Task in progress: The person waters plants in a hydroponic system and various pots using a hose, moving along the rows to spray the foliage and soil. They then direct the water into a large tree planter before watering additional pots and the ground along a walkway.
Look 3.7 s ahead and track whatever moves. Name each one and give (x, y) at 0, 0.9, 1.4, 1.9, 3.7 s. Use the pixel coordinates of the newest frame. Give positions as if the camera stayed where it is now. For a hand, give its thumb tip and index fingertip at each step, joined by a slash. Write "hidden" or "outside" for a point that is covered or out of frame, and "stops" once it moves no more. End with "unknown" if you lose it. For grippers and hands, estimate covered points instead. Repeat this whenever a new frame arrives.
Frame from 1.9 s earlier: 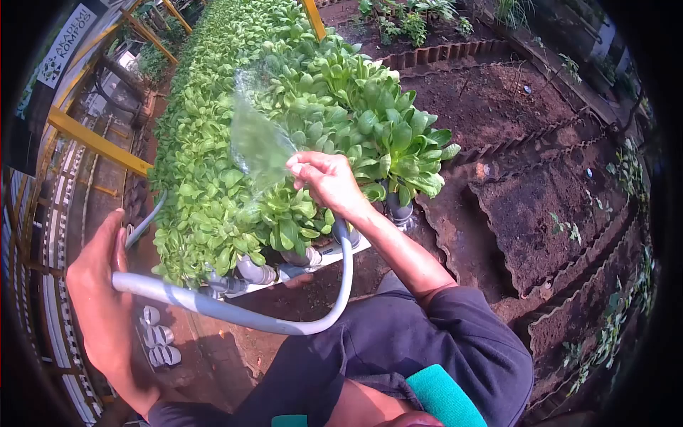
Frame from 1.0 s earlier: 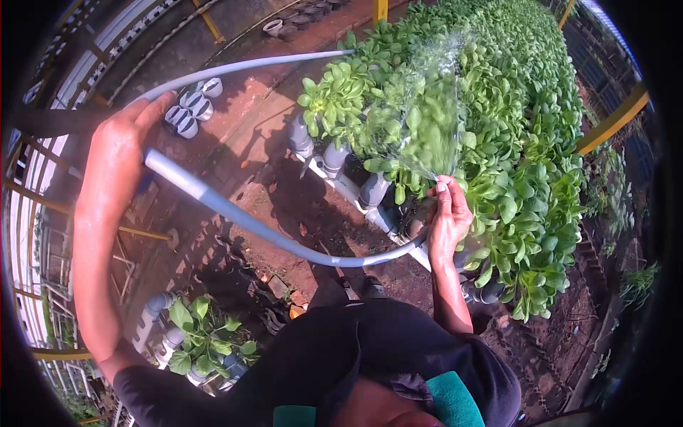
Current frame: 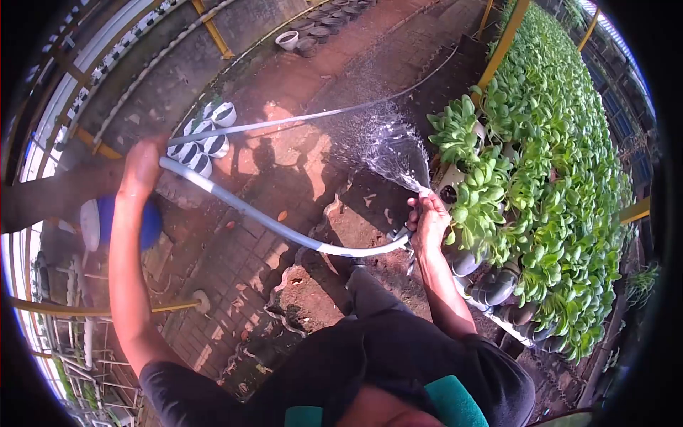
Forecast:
gray garden hose: (290, 234) (238, 75) (130, 57) hidden hidden
left hand: (159, 152)/(166, 141) (231, 147)/(232, 148) (131, 98)/(135, 98) unknown
right hand: (425, 193)/(422, 191) (199, 16)/(198, 15) (101, 31)/(104, 33) unknown

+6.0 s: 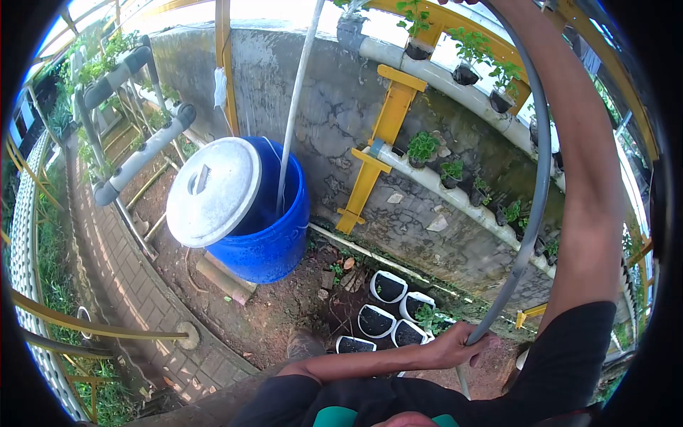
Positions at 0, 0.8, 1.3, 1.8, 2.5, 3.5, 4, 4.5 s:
gray garden hose: hidden (560, 216) (557, 218) (543, 217) (495, 236) (592, 300) hidden hidden

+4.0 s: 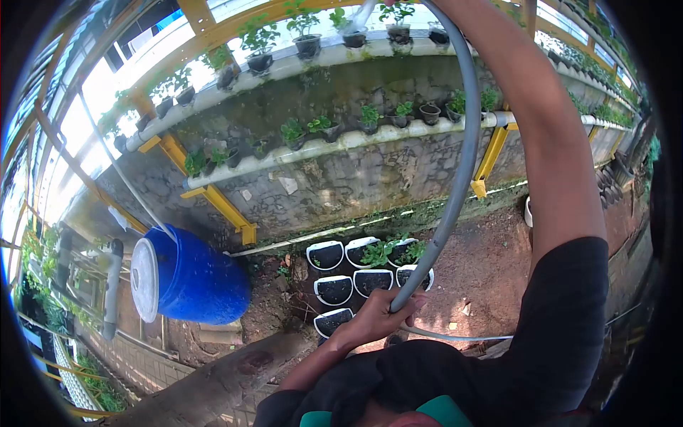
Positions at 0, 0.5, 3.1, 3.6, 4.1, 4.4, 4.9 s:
gray garden hose: hidden hidden (634, 292) (609, 214) (386, 220) (270, 220) (362, 208)

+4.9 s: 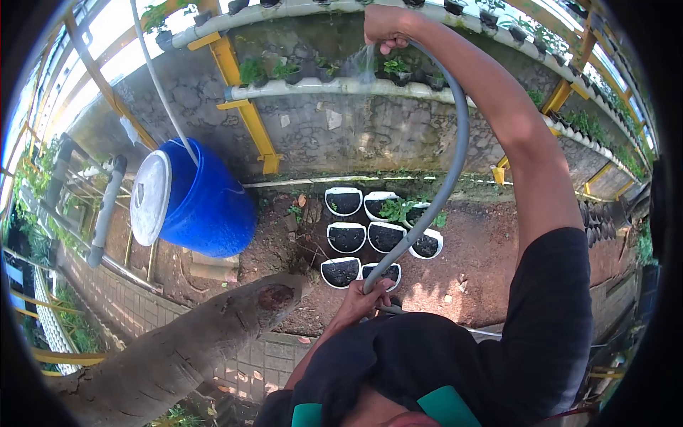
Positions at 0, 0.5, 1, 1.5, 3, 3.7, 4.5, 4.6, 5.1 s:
gray garden hose: (462, 139) (506, 180) (566, 206) (605, 211) (556, 154) (550, 177) (524, 258) (521, 270) (547, 258)
left hand: (388, 282)/(392, 287) (409, 284)/(410, 290) (452, 273)/(450, 279) (521, 263)/(523, 260) (485, 251)/(483, 257) (480, 244)/(479, 250) (446, 264)/(442, 259) (448, 252)/(445, 249) (488, 220)/(484, 219)
right hand: (373, 38)/(383, 41) (445, 56)/(442, 60) (543, 83)/(539, 88) (583, 109)/(585, 119) (471, 47)/(478, 57) (506, 65)/(507, 69) (516, 167)/(512, 166) (519, 178)/(515, 177) (573, 187)/(571, 184)

